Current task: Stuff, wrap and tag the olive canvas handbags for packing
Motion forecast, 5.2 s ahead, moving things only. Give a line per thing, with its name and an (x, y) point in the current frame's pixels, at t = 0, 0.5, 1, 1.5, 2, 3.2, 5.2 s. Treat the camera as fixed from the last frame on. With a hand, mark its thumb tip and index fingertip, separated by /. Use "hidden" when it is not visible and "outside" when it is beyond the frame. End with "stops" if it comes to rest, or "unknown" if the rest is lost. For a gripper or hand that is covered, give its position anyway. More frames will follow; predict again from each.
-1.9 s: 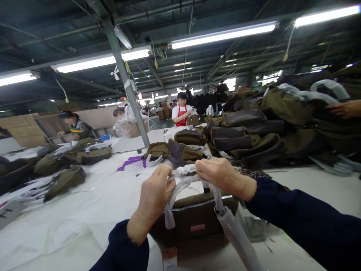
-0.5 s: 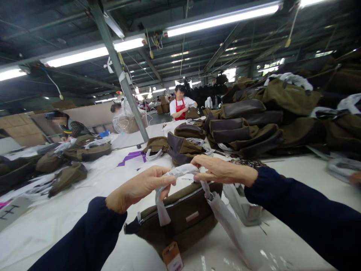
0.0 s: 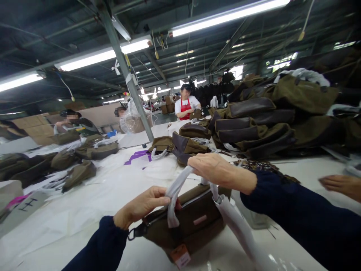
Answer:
olive canvas handbag with hang tag: (185, 224) (185, 220) (167, 216) (158, 221) (169, 228) (157, 230) (152, 238)
white paper tie strip: hidden hidden hidden hidden (210, 162) (167, 170) (158, 181)
left hand: (172, 198)/(177, 204) (187, 175)/(182, 186) (156, 163)/(149, 177) (140, 166)/(135, 180) (157, 171)/(156, 181) (151, 181)/(145, 185) (163, 182)/(156, 175)
right hand: (191, 169)/(193, 169) (194, 176)/(198, 175) (219, 185)/(219, 185) (209, 196)/(210, 196) (212, 174)/(212, 176) (157, 181)/(161, 176) unknown

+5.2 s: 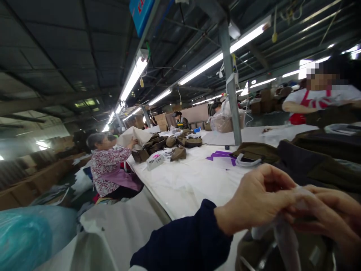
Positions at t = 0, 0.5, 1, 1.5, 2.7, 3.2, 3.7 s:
olive canvas handbag with hang tag: (285, 248) (276, 246) outside (300, 257) hidden (197, 119) (190, 137)
white paper tie strip: (302, 196) (299, 197) (299, 204) (317, 210) hidden hidden hidden
left hand: (322, 201)/(292, 187) (354, 197)/(303, 179) (290, 209)/(286, 185) (312, 216)/(294, 188) outside (174, 128)/(177, 130) (275, 207)/(275, 211)

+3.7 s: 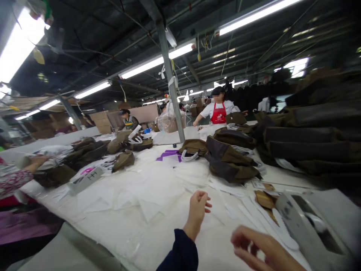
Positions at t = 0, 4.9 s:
left hand: (205, 194)/(206, 196) (210, 261)/(197, 205)
right hand: (230, 233)/(230, 235) (196, 207)/(207, 224)

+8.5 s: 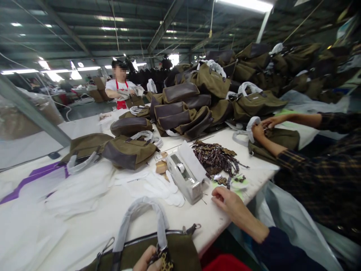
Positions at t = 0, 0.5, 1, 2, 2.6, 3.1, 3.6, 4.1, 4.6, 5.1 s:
leopard-print charm with braided cord: hidden hidden (162, 270) outside outside outside outside outside outside (162, 268)
thin loop fastener: hidden (218, 195) (221, 232) (191, 249) (144, 249) (172, 252) (168, 250) (167, 248) (164, 247) (162, 244)
right hand: (216, 198)/(215, 199) (222, 195)/(220, 198) (225, 255)/(230, 255) (195, 270)/outside (145, 247)/(145, 252) (175, 254)/(180, 264) (173, 252)/(174, 259) (171, 250)/(173, 260) (169, 249)/(172, 259) (171, 247)/(168, 250)

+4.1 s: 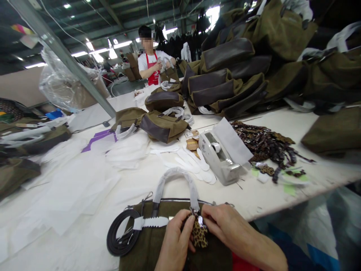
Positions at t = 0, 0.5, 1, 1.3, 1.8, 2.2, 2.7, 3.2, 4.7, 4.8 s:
leopard-print charm with braided cord: (199, 233) (198, 231) (196, 228) (202, 226) (204, 228) (199, 222) (195, 223) (199, 224) (206, 228) (205, 228)
thin loop fastener: (200, 215) (197, 213) (195, 210) (197, 212) (199, 210) (196, 204) (194, 206) (203, 206) (200, 211) (199, 209)
left hand: (196, 215)/(200, 219) (194, 218)/(199, 220) (192, 213)/(194, 218) (191, 218)/(192, 229) (192, 212)/(194, 209) (193, 207)/(195, 209) (193, 208)/(194, 208) (187, 207)/(182, 214) (198, 213)/(195, 214) (197, 211)/(195, 211)
right hand: (204, 218)/(206, 225) (203, 216)/(205, 224) (203, 215)/(200, 217) (216, 208)/(209, 204) (202, 211)/(205, 219) (202, 213)/(201, 217) (200, 208)/(197, 208) (223, 205)/(227, 212) (208, 205)/(208, 210) (205, 206)/(203, 207)

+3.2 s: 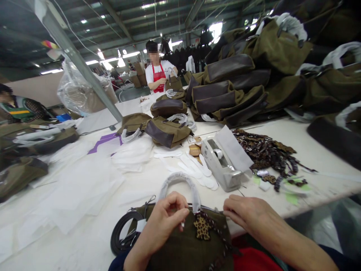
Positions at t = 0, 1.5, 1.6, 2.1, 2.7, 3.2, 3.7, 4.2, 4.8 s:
left hand: (190, 209)/(186, 216) (201, 215)/(197, 217) (200, 213)/(198, 214) (202, 211)/(203, 216) (203, 213)/(205, 218) (202, 211)/(203, 219) (203, 210)/(201, 220) (203, 208)/(202, 218) (201, 215)/(198, 213)
right hand: (225, 211)/(228, 218) (211, 207)/(210, 213) (208, 208)/(206, 211) (204, 207)/(204, 207) (201, 210)/(201, 213) (203, 205)/(204, 212) (202, 207)/(203, 214) (202, 207)/(203, 213) (213, 211)/(211, 210)

